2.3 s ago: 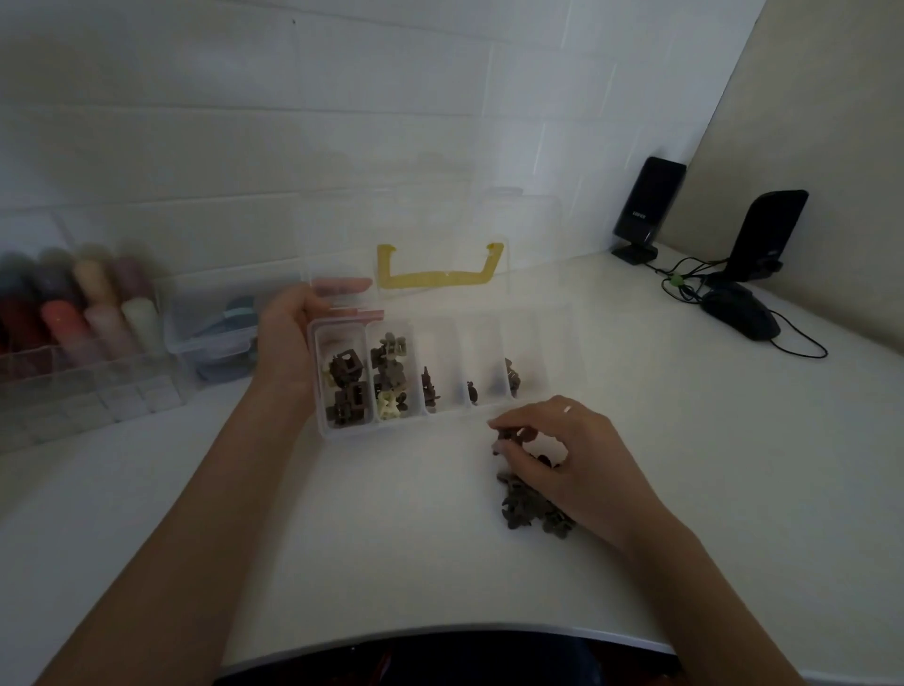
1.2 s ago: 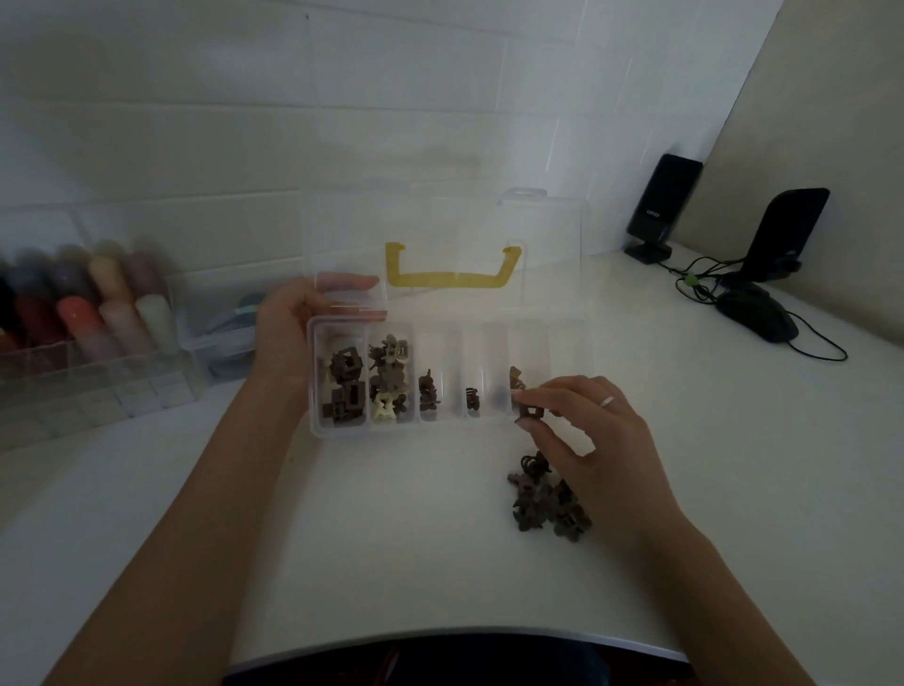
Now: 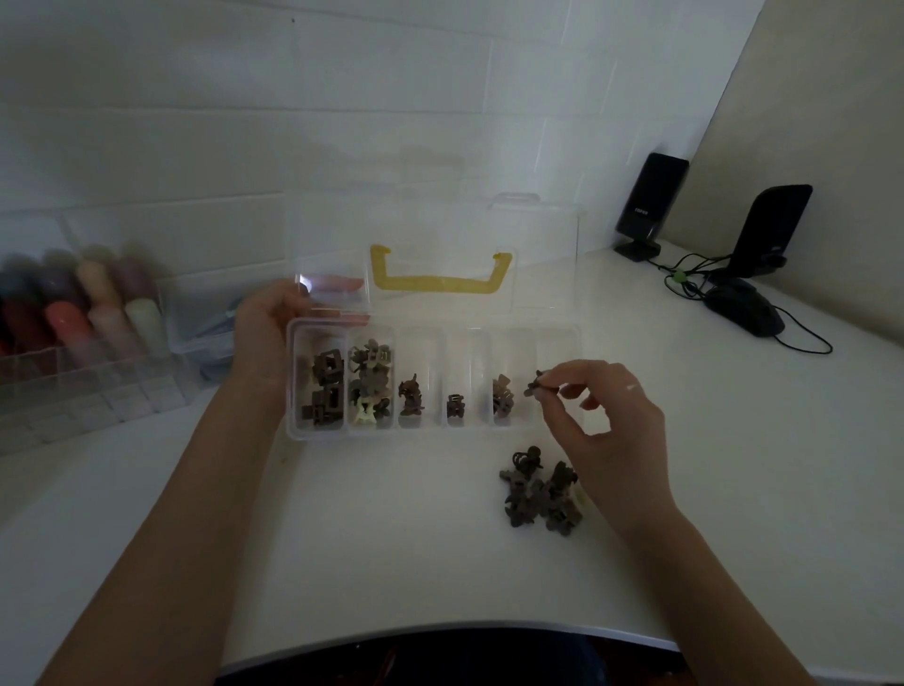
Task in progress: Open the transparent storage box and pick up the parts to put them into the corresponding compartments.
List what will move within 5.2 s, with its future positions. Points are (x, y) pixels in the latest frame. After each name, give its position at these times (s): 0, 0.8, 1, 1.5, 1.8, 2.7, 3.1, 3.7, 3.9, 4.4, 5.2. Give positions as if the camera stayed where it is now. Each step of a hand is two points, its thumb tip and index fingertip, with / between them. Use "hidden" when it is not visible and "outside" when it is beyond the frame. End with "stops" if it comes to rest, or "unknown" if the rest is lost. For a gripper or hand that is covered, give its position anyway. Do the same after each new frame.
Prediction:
clear storage box with yellow handle: (438, 347) (427, 348) (428, 348) (453, 351) (464, 353) (469, 349) (464, 349) (458, 350) (457, 350) (455, 350) (438, 348)
brown flower hair clip: (538, 385) (558, 386) (555, 384) (542, 387) (515, 390) (410, 351) (377, 371) (384, 358) stops
dark looped hair clip: (527, 460) (527, 460) (527, 460) (527, 460) (527, 460) (527, 460) (527, 460) (527, 460) (527, 460) (535, 457) (468, 362)
left hand: (327, 307)/(356, 306) (308, 305)/(326, 287) (305, 306)/(328, 283) (344, 314)/(374, 309) (351, 313)/(392, 298) (354, 312)/(394, 297) (348, 312)/(391, 299) (348, 312)/(388, 298) (345, 313)/(388, 298) (343, 313)/(382, 296) (320, 307)/(362, 295)
right hand: (543, 394)/(545, 384) (561, 386)/(557, 373) (552, 387)/(556, 373) (537, 388)/(532, 380) (525, 394)/(530, 390) (434, 355)/(434, 353) (404, 370)/(408, 372) (514, 441)/(512, 440) (524, 468)/(512, 444) (528, 473)/(519, 443) (468, 375)/(476, 358)

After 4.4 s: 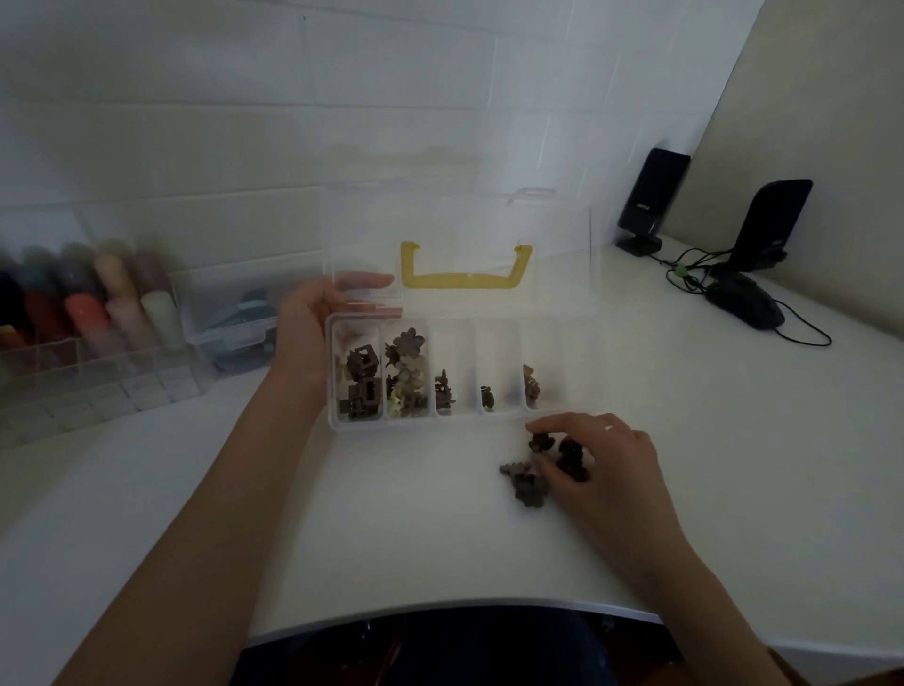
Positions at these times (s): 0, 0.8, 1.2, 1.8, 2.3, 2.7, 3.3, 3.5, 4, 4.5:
clear storage box with yellow handle: (463, 339) (447, 338) (445, 337) (444, 337) (440, 335) (422, 336) (426, 341) (427, 341) (438, 342) (435, 340)
dark looped hair clip: (541, 443) (480, 347) (495, 344) (469, 380) stops
taupe claw hair clip: (514, 471) (514, 471) (514, 471) (514, 471) (499, 471) (520, 428) (565, 389) (561, 387) (510, 386) (523, 379)
left hand: (355, 304)/(392, 288) (333, 298)/(374, 286) (329, 296)/(372, 286) (330, 297)/(373, 284) (328, 299)/(366, 290) (312, 295)/(351, 277) (310, 303)/(358, 281) (310, 301)/(357, 278) (320, 299)/(360, 279) (321, 293)/(322, 282)
right hand: (534, 459)/(526, 431) (477, 362)/(485, 346) (492, 354)/(492, 330) (537, 400)/(530, 402) (514, 473)/(492, 457) (535, 429)/(527, 427) (568, 409)/(572, 403) (571, 398)/(571, 401) (527, 383)/(537, 390) (502, 511)/(510, 493)

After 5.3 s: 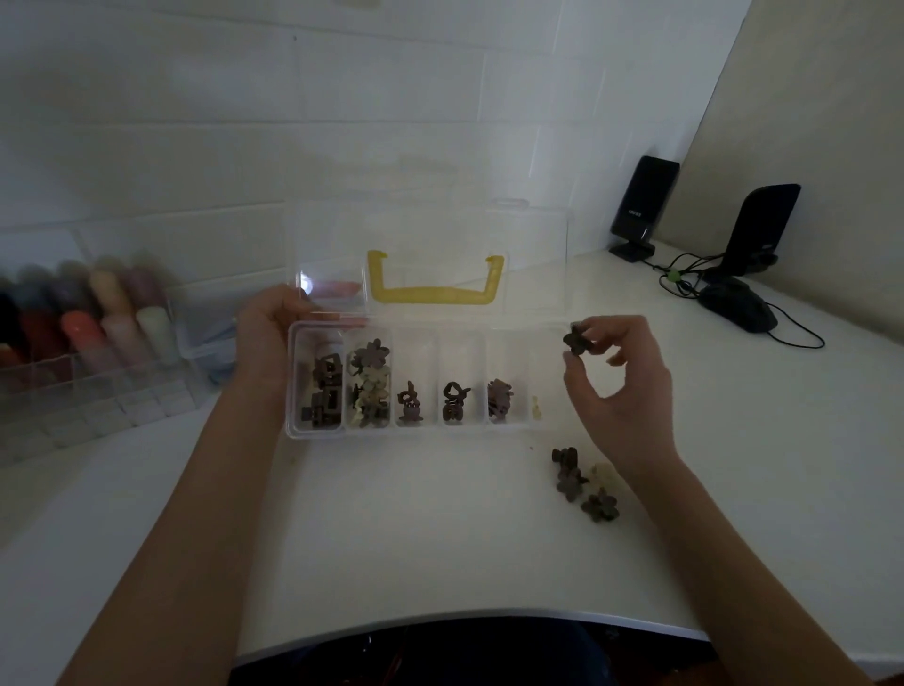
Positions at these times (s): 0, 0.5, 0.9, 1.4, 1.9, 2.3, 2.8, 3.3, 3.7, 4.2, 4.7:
clear storage box with yellow handle: (431, 349) (436, 350) (447, 348) (447, 345) (444, 343) (442, 341) (444, 343) (451, 348) (451, 350) (446, 346) (423, 346)
brown flower hair clip: (578, 339) (551, 352) (396, 350) (388, 353) stops
cream hair clip: (599, 478) (599, 478) (599, 478) (599, 478) (599, 478) (599, 478) (599, 478) (509, 468) (472, 407) (489, 318) (543, 326)
brown flower hair clip: (571, 484) (571, 484) (571, 484) (571, 484) (571, 484) (494, 475) (479, 476) stops
dark brown claw hair clip: (565, 458) (565, 458) (565, 458) (565, 458) (565, 458) (478, 459) (467, 450) stops
brown flower hair clip: (600, 506) (600, 506) (600, 506) (600, 506) (600, 506) (509, 491) (502, 488) stops
left hand: (324, 311)/(353, 298) (326, 309)/(356, 292) (338, 312)/(379, 297) (334, 308)/(374, 298) (339, 314)/(375, 303) (338, 315)/(377, 303) (338, 312)/(379, 304) (342, 316)/(380, 298) (341, 314)/(380, 297) (332, 312)/(375, 297) (310, 304)/(356, 295)
right hand: (570, 354)/(586, 333) (540, 364)/(550, 352) (403, 362)/(401, 341) (425, 363)/(414, 337) (562, 461)/(587, 415) (456, 469)/(463, 412) (517, 468)/(500, 432) (520, 478)/(493, 450) (474, 424)/(482, 404) (502, 333)/(502, 312) (549, 341)/(549, 324)

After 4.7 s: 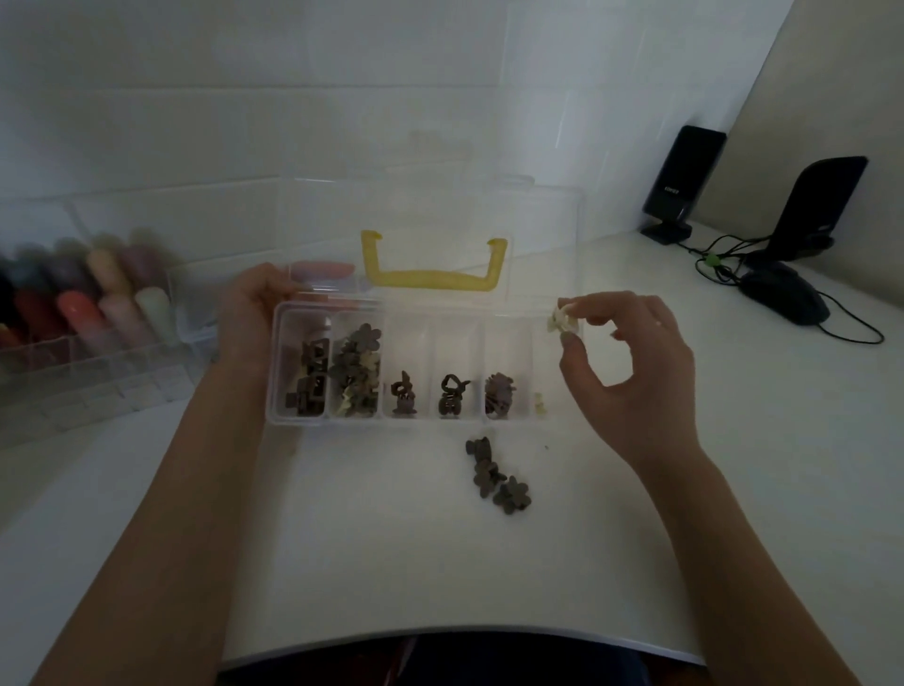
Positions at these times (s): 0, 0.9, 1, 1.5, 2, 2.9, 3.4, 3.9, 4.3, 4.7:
clear storage box with yellow handle: (431, 335) (429, 334) (429, 334) (429, 333) (428, 331) (435, 334) (447, 338) stops
cream hair clip: (562, 321) (549, 358) (540, 393) (540, 393) (540, 393) (540, 393) (540, 393) (540, 393) (540, 393) hidden
brown flower hair clip: (487, 477) (487, 477) (487, 477) (487, 477) (487, 464) (526, 367) (366, 328) (367, 346) stops
dark brown claw hair clip: (479, 448) (479, 448) (479, 448) (479, 448) (479, 448) (479, 448) (479, 448) (479, 448) (471, 442) (540, 391)
left hand: (308, 288)/(359, 279) (302, 288)/(355, 274) (301, 289)/(356, 278) (301, 288)/(351, 275) (301, 288)/(355, 275) (314, 292)/(362, 277) (329, 294)/(377, 281) (329, 294)/(376, 288) (329, 291)/(378, 283) (321, 291)/(370, 281)
right hand: (569, 334)/(570, 314) (570, 351)/(543, 330) (599, 350)/(562, 329) (488, 473)/(483, 451) (484, 484)/(505, 458) (533, 375)/(540, 363) (374, 325)/(368, 308) (481, 450)/(479, 441) (458, 437)/(460, 430) (531, 381)/(535, 398)

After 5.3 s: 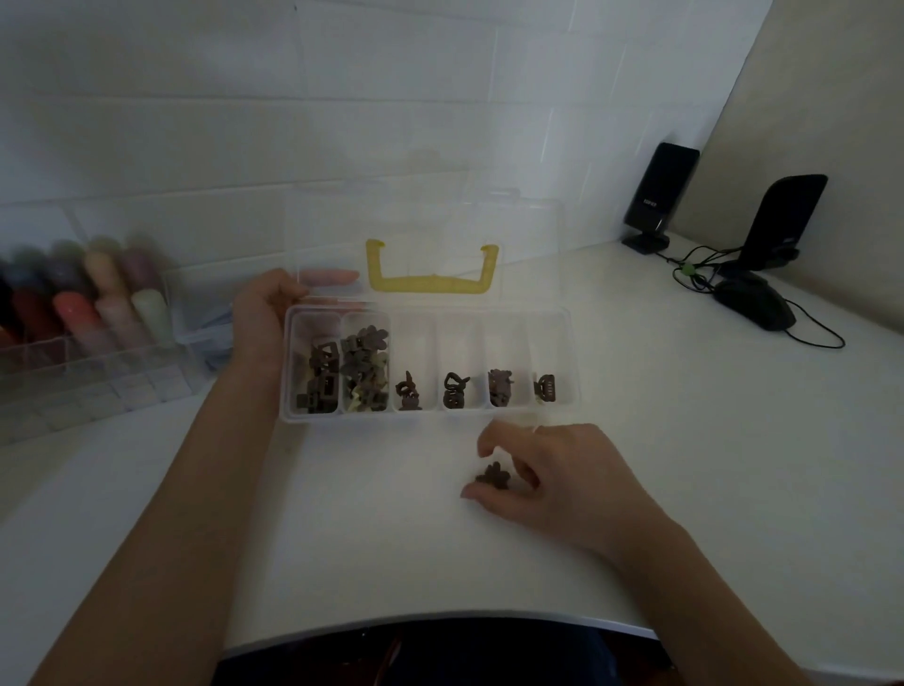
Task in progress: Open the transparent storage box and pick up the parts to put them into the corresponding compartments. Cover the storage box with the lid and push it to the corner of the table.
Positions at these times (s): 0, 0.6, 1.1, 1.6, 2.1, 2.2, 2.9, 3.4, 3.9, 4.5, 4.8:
clear storage box with yellow handle: (429, 337) (436, 337) (433, 334) (438, 340) (492, 348) (495, 350) (502, 352) (500, 370) (499, 379) (499, 374) (517, 341)
brown flower hair clip: (493, 477) (370, 375) (375, 364) (375, 364) (375, 364) (375, 364) (375, 364) hidden hidden hidden hidden
left hand: (312, 292)/(362, 284) (319, 293)/(367, 286) (322, 294)/(365, 288) (335, 300)/(369, 297) (380, 319)/(407, 269) (384, 323)/(408, 272) (377, 275)/(411, 295) (395, 317)/(403, 291) (414, 339)/(397, 295) (441, 388)/(407, 320) (482, 354)/(449, 317)
right hand: (467, 484)/(493, 459) (380, 381)/(377, 372) (383, 368)/(371, 313) (506, 312)/(502, 258) (562, 335)/(564, 280) (455, 402)/(431, 357) (695, 311)/(669, 287) (620, 342)/(646, 329) (567, 399)/(606, 347) (571, 390)/(613, 349) (584, 350)/(613, 310)

